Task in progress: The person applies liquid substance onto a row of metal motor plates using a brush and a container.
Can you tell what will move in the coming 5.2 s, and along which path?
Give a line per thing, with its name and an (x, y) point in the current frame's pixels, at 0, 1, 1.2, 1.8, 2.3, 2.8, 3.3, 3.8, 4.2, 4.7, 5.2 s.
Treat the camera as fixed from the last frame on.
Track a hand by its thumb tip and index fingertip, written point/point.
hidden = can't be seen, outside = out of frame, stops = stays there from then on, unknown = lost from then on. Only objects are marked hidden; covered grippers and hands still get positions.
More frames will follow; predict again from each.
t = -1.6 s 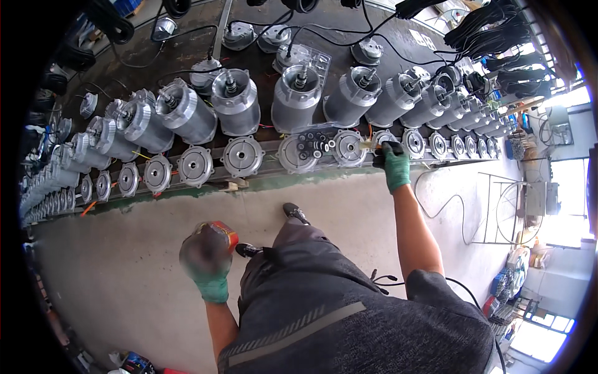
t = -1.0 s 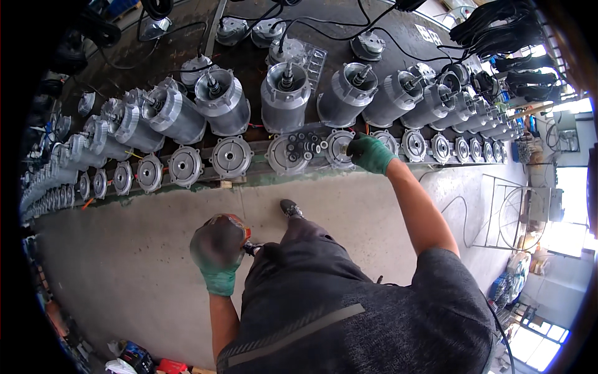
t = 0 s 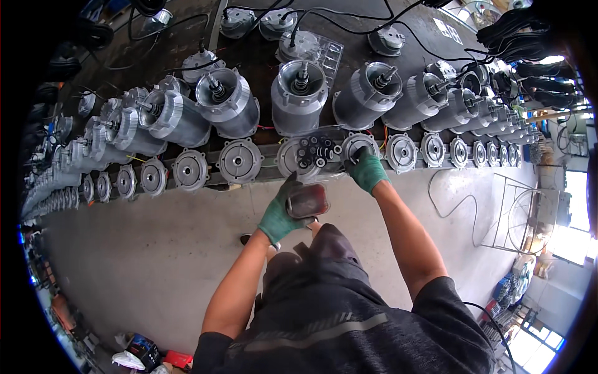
red plastic container: (306, 201) (266, 217) (233, 207) (223, 206) (213, 229) (219, 242) (249, 234) (263, 255) (279, 300) (311, 318) (351, 313)
small brush: hidden (316, 210) (284, 206) (323, 173) (303, 157) (349, 144) (395, 132) (412, 148) (408, 159) (449, 145) (438, 150)
clear plastic tray of ring seals: (319, 151) (275, 167) (241, 161) (236, 155) stops
left hand: (313, 224)/(297, 177) (280, 237)/(255, 198) (249, 225)/(224, 191) (238, 222)/(213, 193) (231, 243)/(203, 216) (236, 253)/(203, 230) (268, 246)/(232, 219) (281, 262)/(242, 239) (296, 302)/(258, 294) (325, 321)/(291, 314) (367, 313)/(331, 312)
right hand: (347, 164)/(357, 153) (306, 183)/(303, 158) (275, 176)/(275, 155) (332, 139)/(330, 139) (308, 153)/(307, 152) (307, 173)/(297, 167) (410, 133)/(406, 128) (422, 144)/(420, 142) (414, 154)/(411, 152) (454, 141)/(454, 137) (445, 147)/(440, 143)

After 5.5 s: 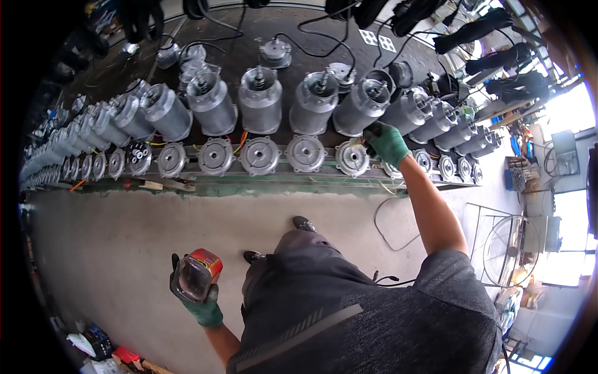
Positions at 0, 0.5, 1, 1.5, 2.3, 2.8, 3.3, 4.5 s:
red plastic container: (199, 274) (237, 263) (269, 245) (298, 243) (355, 296) (383, 295) (429, 262) (464, 222)
small brush: (358, 142) (356, 157) (403, 159) (416, 150) (442, 161) (448, 165) (475, 166) (479, 175)
left hand: (216, 282)/(179, 260) (258, 275)/(215, 249) (283, 251)/(251, 230) (314, 250)/(280, 228) (370, 296)/(337, 290) (397, 298)/(366, 292) (442, 266)/(413, 254) (473, 228)/(453, 212)
right hand: (365, 136)/(363, 135) (364, 155)/(359, 153) (410, 153)/(408, 154) (426, 153)/(422, 151) (449, 160)/(445, 158) (455, 160)/(452, 158) (478, 161)/(476, 162) (483, 173)/(481, 175)

